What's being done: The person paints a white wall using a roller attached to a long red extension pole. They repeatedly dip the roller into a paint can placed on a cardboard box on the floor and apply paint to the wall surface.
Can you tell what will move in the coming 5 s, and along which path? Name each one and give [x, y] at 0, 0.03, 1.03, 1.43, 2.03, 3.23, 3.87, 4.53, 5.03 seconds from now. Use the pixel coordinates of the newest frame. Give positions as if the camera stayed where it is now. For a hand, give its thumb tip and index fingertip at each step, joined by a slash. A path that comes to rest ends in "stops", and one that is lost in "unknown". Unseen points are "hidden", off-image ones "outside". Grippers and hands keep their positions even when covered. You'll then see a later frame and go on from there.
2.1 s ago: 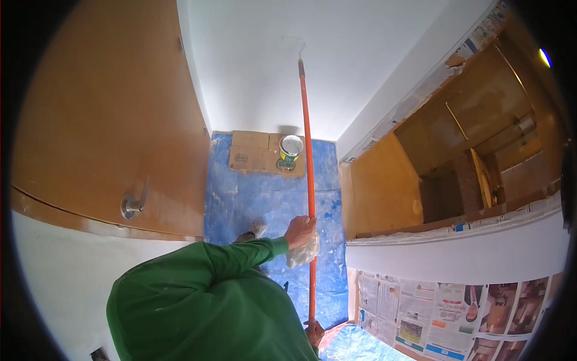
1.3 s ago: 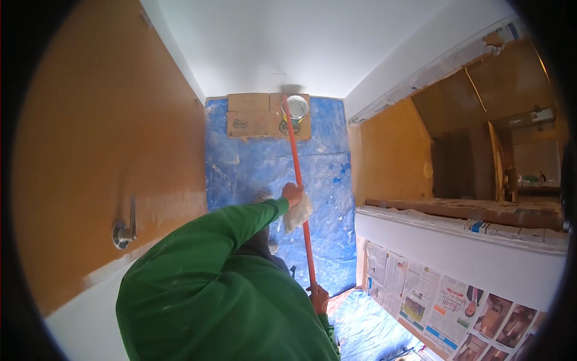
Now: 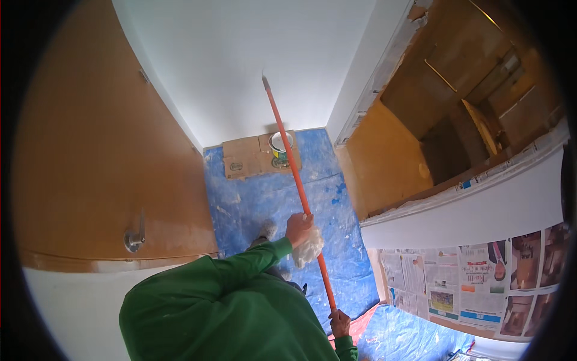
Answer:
paint roller on red extension pole: [300, 188] [301, 186] [303, 126] [299, 145] [291, 125] [280, 196] [268, 183] [267, 185] [263, 170]
white rag: [308, 248] [309, 248] [312, 212] [309, 233] [296, 213] [283, 240] [272, 213] [270, 220] [266, 216]
left hand: [313, 216]/[309, 224] [313, 216]/[310, 224] [320, 176]/[315, 184] [317, 198]/[313, 205] [303, 176]/[300, 183] [286, 212]/[284, 221] [276, 192]/[269, 199] [272, 189]/[268, 199] [266, 177]/[264, 189]
right hand: [335, 310]/[330, 319] [336, 309]/[330, 318] [332, 282]/[327, 287] [336, 292]/[329, 296] [322, 284]/[315, 291] [309, 301]/[309, 311] [293, 263]/[291, 274] [302, 320]/[300, 327] [305, 319]/[302, 325]

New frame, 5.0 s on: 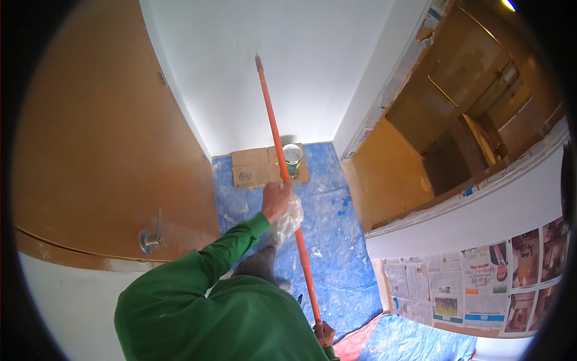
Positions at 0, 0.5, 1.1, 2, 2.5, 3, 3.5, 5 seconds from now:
paint roller on red extension pole: [285, 176] [286, 192] [285, 170] [285, 160] [290, 101] [288, 159] [292, 120] [283, 197]
white rag: [288, 219] [289, 229] [290, 222] [291, 212] [293, 151] [291, 211] [292, 171] [285, 224]
left hand: [289, 182]/[286, 194] [292, 199]/[289, 207] [292, 190]/[289, 192] [294, 177]/[288, 186] [296, 110]/[292, 123] [297, 175]/[293, 183] [298, 131]/[292, 143] [287, 198]/[283, 207]
right hand: [320, 321]/[315, 328] [320, 323]/[317, 330] [321, 316]/[316, 322] [321, 310]/[314, 314] [316, 278]/[308, 284] [318, 310]/[312, 312] [309, 285]/[303, 289] [314, 316]/[315, 324]

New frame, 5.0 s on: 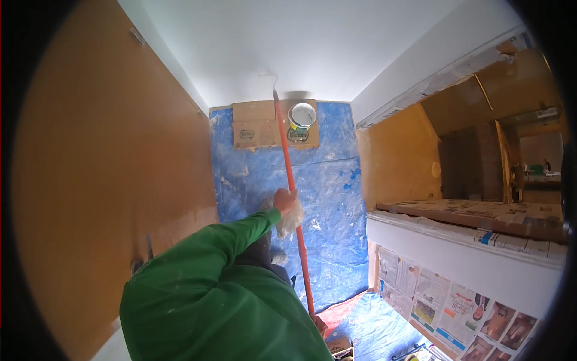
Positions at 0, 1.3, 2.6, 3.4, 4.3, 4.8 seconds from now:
paint roller on red extension pole: [292, 187] [290, 184] [251, 171] [253, 193] [243, 155] [233, 164]
white rag: [290, 219] [288, 219] [250, 194] [252, 245] [248, 241] [237, 241]
left hand: [297, 190]/[290, 198] [295, 192]/[289, 197] [254, 173]/[248, 176] [259, 217]/[252, 221] [252, 209]/[248, 214] [244, 213]/[238, 215]
right hand: [309, 316]/[308, 321] [313, 320]/[308, 327] [267, 280]/[266, 289] [276, 312]/[276, 313] [279, 300]/[277, 297] [267, 294]/[269, 292]

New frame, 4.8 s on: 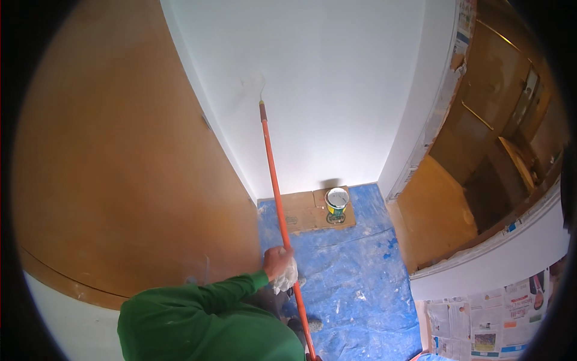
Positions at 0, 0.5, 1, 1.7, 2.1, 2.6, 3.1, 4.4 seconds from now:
paint roller on red extension pole: [282, 222] [266, 185] [270, 217] [283, 258] [298, 265] [341, 233] [342, 207] [393, 197]
white rag: [286, 276] [273, 241] [276, 270] [279, 291] [294, 302] [332, 278] [338, 258] [383, 187]
left hand: [292, 250]/[287, 256] [274, 211]/[270, 223] [280, 243]/[277, 250] [288, 269]/[282, 274] [305, 277]/[297, 283] [346, 254]/[338, 260] [354, 231]/[344, 235] [393, 148]/[383, 160]
right hand: [312, 347]/[315, 347] [298, 333]/[303, 335] [299, 352]/[303, 353] outside outside [330, 359]/outside [341, 339]/[344, 344] [383, 348]/[375, 354]

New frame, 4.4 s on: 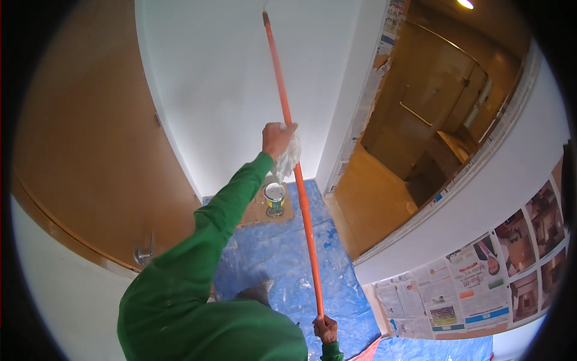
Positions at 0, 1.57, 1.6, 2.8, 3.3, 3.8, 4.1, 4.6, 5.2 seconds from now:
paint roller on red extension pole: [298, 167] [292, 238] [291, 237] [295, 233] [301, 223] [301, 172] [301, 174] [303, 225] [276, 236]
white rag: [288, 159] [299, 266] [299, 266] [303, 258] [309, 261] [309, 218] [308, 218] [311, 259] [284, 276]
left hand: [294, 127]/[288, 138] [299, 239]/[298, 251] [298, 238]/[297, 250] [300, 232]/[299, 241] [310, 227]/[306, 239] [311, 178]/[305, 193] [310, 179]/[305, 192] [311, 228]/[309, 238] [286, 243]/[283, 253]
right hand: [319, 316]/[314, 324] [339, 355]/outside [338, 353]/outside [347, 349]/[350, 354] [350, 354]/[348, 360] [340, 330]/[335, 338] [339, 328]/[333, 336] [350, 349]/[347, 355] outside

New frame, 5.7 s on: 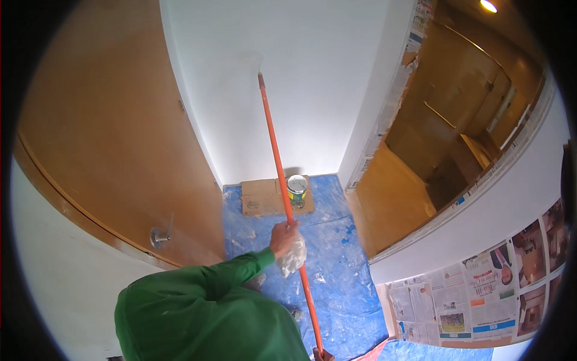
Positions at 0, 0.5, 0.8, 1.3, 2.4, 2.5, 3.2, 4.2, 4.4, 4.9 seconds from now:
paint roller on red extension pole: [288, 206] [275, 189] [268, 167] [263, 187] [266, 233] [265, 231] [275, 220] [296, 215] [300, 194] [308, 162]
white rag: [291, 255] [279, 241] [273, 216] [270, 239] [265, 261] [264, 259] [275, 244] [296, 264] [301, 250] [309, 211]
left hand: [298, 222]/[294, 232] [284, 208]/[281, 216] [277, 179]/[274, 190] [274, 207]/[272, 214] [271, 239]/[267, 247] [270, 236]/[266, 245] [281, 225]/[277, 230] [303, 234]/[298, 243] [308, 219]/[304, 226] [315, 180]/[313, 189]
right hand: [318, 350]/[318, 356] [297, 334]/[299, 341] [289, 320]/[293, 324] [287, 336]/[295, 339] [275, 341]/[280, 353] [271, 333]/[276, 346] [278, 314]/[283, 326] [313, 353]/[314, 357] [318, 347]/[319, 352] [324, 328]/[326, 334]

